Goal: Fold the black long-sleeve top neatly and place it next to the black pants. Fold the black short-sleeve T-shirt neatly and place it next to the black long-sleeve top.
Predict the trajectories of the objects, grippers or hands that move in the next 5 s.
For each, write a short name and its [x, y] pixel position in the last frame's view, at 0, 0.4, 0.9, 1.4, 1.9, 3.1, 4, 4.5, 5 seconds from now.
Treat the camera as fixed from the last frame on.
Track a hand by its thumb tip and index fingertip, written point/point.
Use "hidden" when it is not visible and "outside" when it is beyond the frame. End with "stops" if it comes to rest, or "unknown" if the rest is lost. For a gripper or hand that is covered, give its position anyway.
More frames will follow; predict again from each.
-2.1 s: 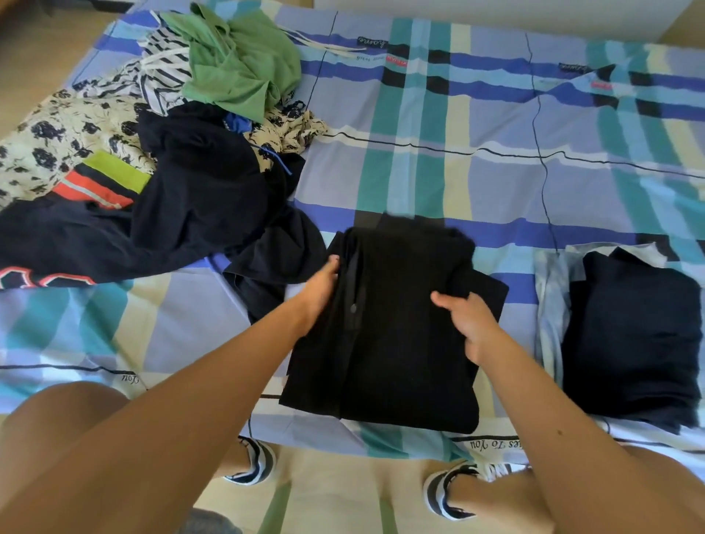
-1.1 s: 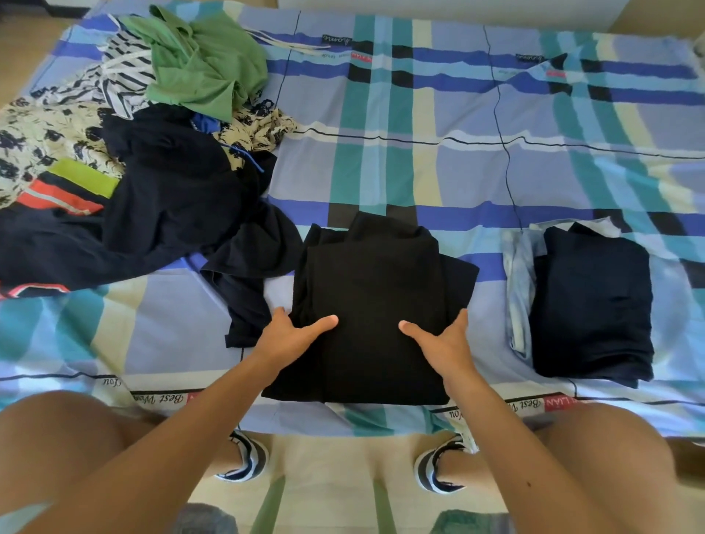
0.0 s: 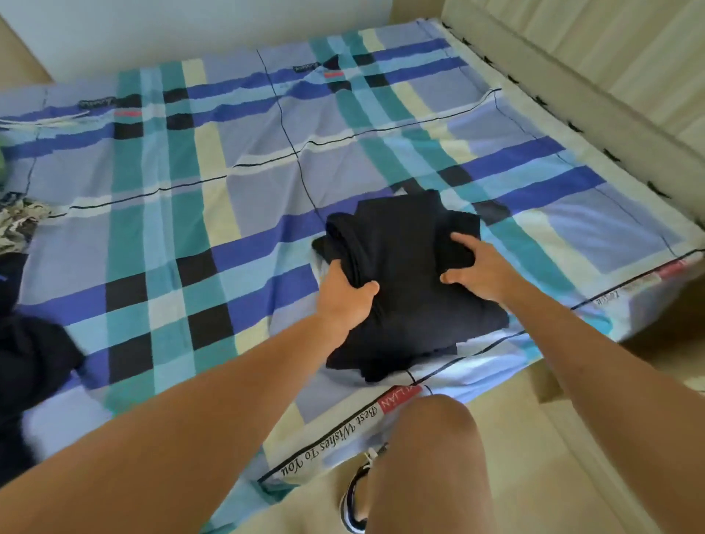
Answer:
black T-shirt with red lettering: [28, 369] [28, 369] [28, 369] [28, 369] outside [99, 382] [206, 440] [226, 420] [225, 486]
left hand: [377, 280]/[353, 258] [416, 315]/[398, 246] [392, 311]/[359, 248] [104, 422]/[78, 394] [5, 476]/outside outside outside outside outside
right hand: [442, 277]/[450, 235] [403, 271]/[416, 238] [417, 268]/[437, 244] [200, 380]/[217, 323] [97, 471]/[117, 406] [106, 432]/[93, 392] outside outside/[77, 510] [58, 530]/[46, 518]

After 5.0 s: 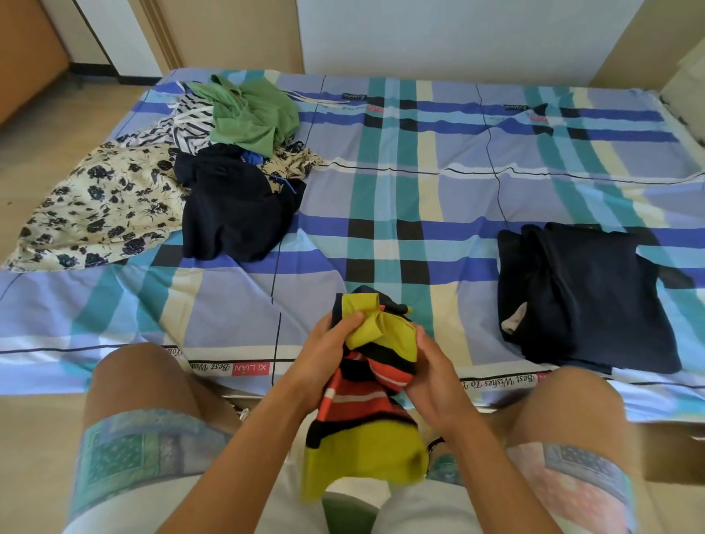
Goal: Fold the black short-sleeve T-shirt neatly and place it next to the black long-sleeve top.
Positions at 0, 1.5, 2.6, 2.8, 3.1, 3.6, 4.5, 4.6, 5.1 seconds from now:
black T-shirt with red lettering: [367, 391] [345, 364] [350, 289] [338, 174] outside outside [325, 215] [336, 228] [340, 237]
left hand: [363, 308]/[371, 305] [267, 286]/[263, 295] [269, 225]/[261, 200] [232, 53]/[239, 38] outside unknown
right hand: [412, 322]/[383, 320] [418, 353]/[419, 359] [450, 186]/[446, 171] [495, 19]/[503, 8] outside unknown

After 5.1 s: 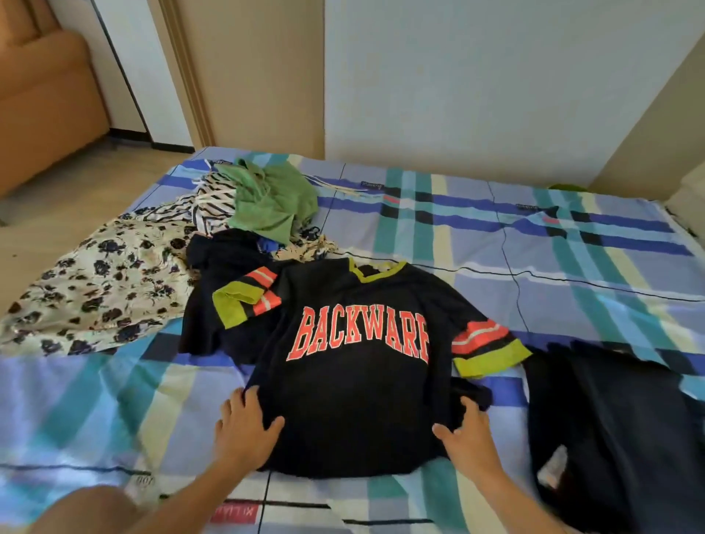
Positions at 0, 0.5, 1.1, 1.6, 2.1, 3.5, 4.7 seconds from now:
black T-shirt with red lettering: [358, 369] [360, 372] [356, 376] [359, 366] [359, 413] [380, 387] [356, 383]
left hand: [282, 414]/[255, 385] [280, 472]/[275, 412] [286, 447]/[286, 421] [255, 352]/[262, 363] [290, 412]/[284, 384] [471, 371]/[473, 345] [249, 299]/[216, 276]
right hand: [432, 433]/[458, 402] [435, 438]/[439, 435] [420, 426]/[433, 425] [462, 394]/[461, 386] [457, 434]/[479, 429] [507, 295]/[520, 293] [339, 319]/[351, 285]

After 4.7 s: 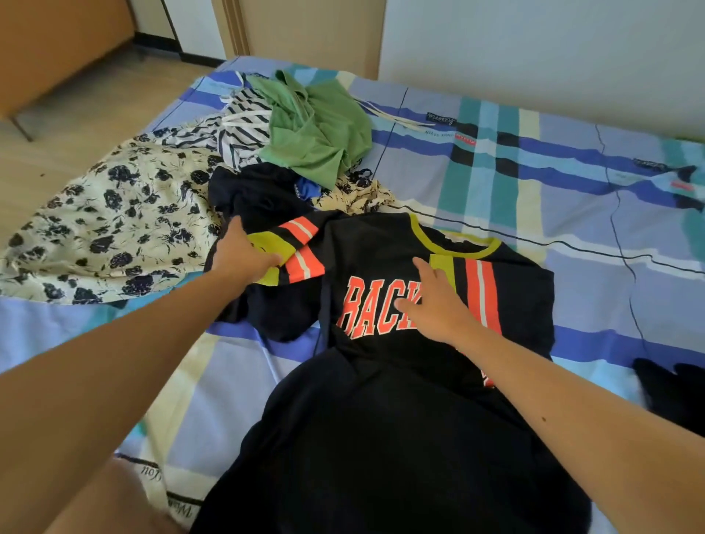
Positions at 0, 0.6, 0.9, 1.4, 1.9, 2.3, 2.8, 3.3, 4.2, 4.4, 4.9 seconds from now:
black T-shirt with red lettering: [408, 380] [409, 383] [414, 384] [423, 385] [416, 382] [418, 384] [431, 335] [428, 388] [408, 429] [410, 435] [407, 441]
left hand: [280, 259]/[241, 224] [288, 182]/[289, 199] [391, 204]/[400, 220] [379, 288]/[368, 278] [400, 266]/[395, 210] [405, 265]/[391, 211] [414, 170]/[405, 159] [382, 220]/[382, 203] [301, 466]/[345, 435] [311, 446]/[338, 425] [297, 451]/[320, 430]
right hand: [396, 299]/[415, 254] [370, 261]/[387, 244] [392, 215]/[398, 223] [460, 302]/[483, 283] [482, 294]/[516, 239] [484, 288]/[499, 251] [540, 182]/[556, 189] [553, 266]/[584, 266] outside/[463, 495] [479, 531]/[466, 498] outside/[487, 522]

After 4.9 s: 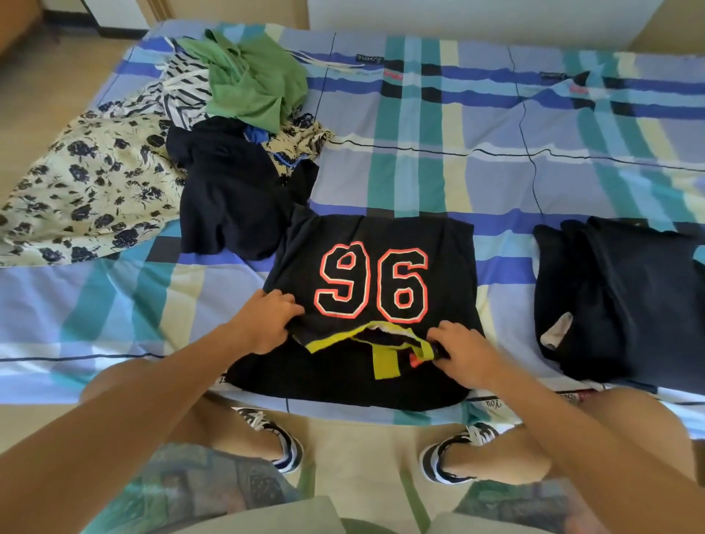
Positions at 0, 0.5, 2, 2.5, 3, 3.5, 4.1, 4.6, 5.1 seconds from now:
black T-shirt with red lettering: [367, 308] [368, 311] [363, 312] [362, 314] [362, 317] [360, 317] [376, 270] [378, 323] [373, 323]
left hand: [284, 325]/[300, 312] [290, 326]/[272, 318] [258, 329]/[255, 314] [302, 279]/[292, 257] [313, 215]/[307, 218] [309, 200]/[304, 187] [300, 193]/[298, 176] [268, 364]/[277, 352] [321, 315]/[306, 281]
right hand: [431, 358]/[427, 343] [420, 379]/[422, 352] [416, 380]/[411, 369] [428, 306]/[431, 296] [449, 225]/[463, 225] [462, 217]/[469, 207] [478, 190]/[479, 179] [469, 386]/[466, 373] [373, 317]/[382, 285]

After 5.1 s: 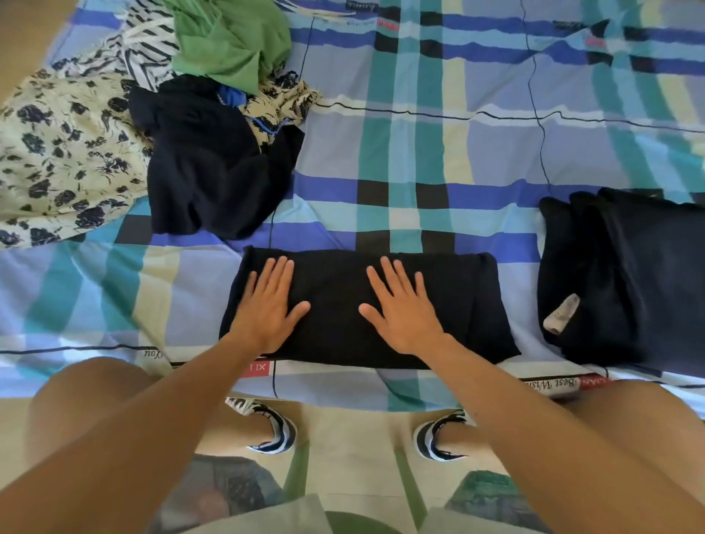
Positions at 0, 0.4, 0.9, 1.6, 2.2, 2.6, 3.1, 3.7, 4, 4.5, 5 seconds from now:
black T-shirt with red lettering: [363, 306] [363, 306] [356, 310] [269, 306] [262, 317] [280, 304] [282, 307] [272, 313] [272, 313] [293, 306] [561, 217]
left hand: [308, 300]/[291, 263] [276, 311]/[256, 273] [388, 344]/[382, 304] [249, 245]/[280, 259] [264, 264]/[278, 247] [242, 346]/[236, 326] [263, 251]/[261, 240] [289, 264]/[291, 237] [260, 282]/[229, 259] [273, 316]/[248, 263] [508, 252]/[503, 177]
right hand: [364, 303]/[374, 267] [429, 301]/[453, 272] [454, 323]/[472, 318] [253, 329]/[265, 261] [306, 313]/[308, 266] [311, 323]/[313, 270] [308, 335]/[310, 270] [296, 295]/[308, 254] [323, 315]/[339, 277] [347, 305]/[338, 285] [614, 223]/[618, 179]

